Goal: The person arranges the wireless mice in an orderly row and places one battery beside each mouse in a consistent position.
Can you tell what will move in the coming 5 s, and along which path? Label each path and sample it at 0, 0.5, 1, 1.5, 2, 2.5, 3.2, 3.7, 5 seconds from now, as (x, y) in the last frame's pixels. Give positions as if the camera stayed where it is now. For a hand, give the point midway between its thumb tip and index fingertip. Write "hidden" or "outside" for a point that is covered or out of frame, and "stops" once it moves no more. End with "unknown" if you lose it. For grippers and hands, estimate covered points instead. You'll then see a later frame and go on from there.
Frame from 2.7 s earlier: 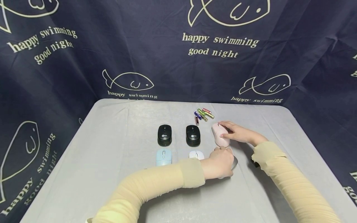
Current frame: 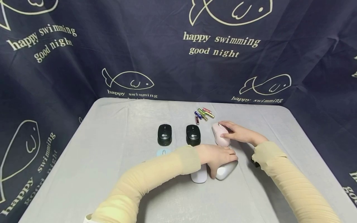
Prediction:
silver wireless mouse: (226, 169) (231, 170) (235, 168) (235, 168) (235, 167) (235, 167) (232, 166) stops
left hand: (229, 170) (233, 173) (237, 170) (239, 169) (239, 169) (239, 169) (233, 163) (217, 145) (201, 118)

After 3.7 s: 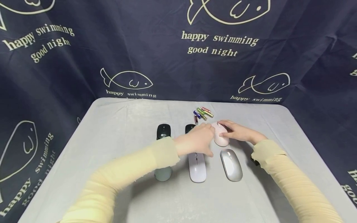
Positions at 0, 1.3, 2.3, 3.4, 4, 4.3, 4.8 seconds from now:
dark red battery: (196, 120) (196, 120) hidden hidden (195, 112) (193, 109) (188, 108)
left hand: (216, 144) (200, 117) (200, 120) (199, 121) (198, 114) (197, 112) (192, 110)

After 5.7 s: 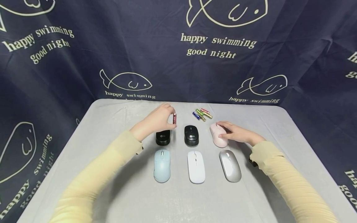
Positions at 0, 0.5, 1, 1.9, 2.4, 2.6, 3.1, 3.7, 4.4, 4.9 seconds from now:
dark red battery: (175, 119) (165, 124) (156, 127) (151, 132) stops
left hand: (178, 120) (169, 124) (160, 128) (154, 134) (154, 135) (154, 135) (154, 135) (156, 132) (165, 123) (175, 115)

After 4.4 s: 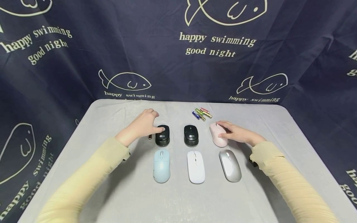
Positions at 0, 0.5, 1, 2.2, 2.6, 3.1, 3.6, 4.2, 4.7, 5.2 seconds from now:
blue battery: (196, 115) (196, 115) (196, 115) hidden hidden hidden hidden (196, 115) (191, 119) (185, 123)
left hand: (164, 123) (174, 115) (185, 110) (202, 115) (201, 116) (201, 115) (200, 115) (197, 117) (194, 119) (189, 125)

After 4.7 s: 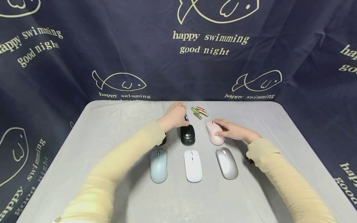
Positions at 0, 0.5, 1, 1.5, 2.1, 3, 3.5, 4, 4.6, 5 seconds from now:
blue battery: (186, 118) (181, 122) (177, 130) (176, 132) stops
left hand: (189, 118) (184, 124) (180, 131) (179, 135) (179, 135) (181, 130) (184, 120) (186, 113) (191, 108) (195, 108)

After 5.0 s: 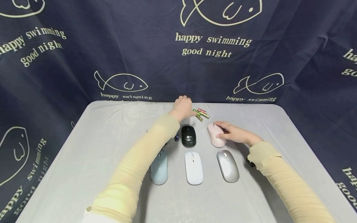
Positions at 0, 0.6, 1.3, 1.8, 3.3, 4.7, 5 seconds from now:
green and gold battery: (199, 118) (199, 118) hidden hidden (201, 119) (204, 135) (205, 135)
left hand: (196, 109) (201, 114) (202, 117) (202, 117) (203, 120) (207, 137) (208, 138)

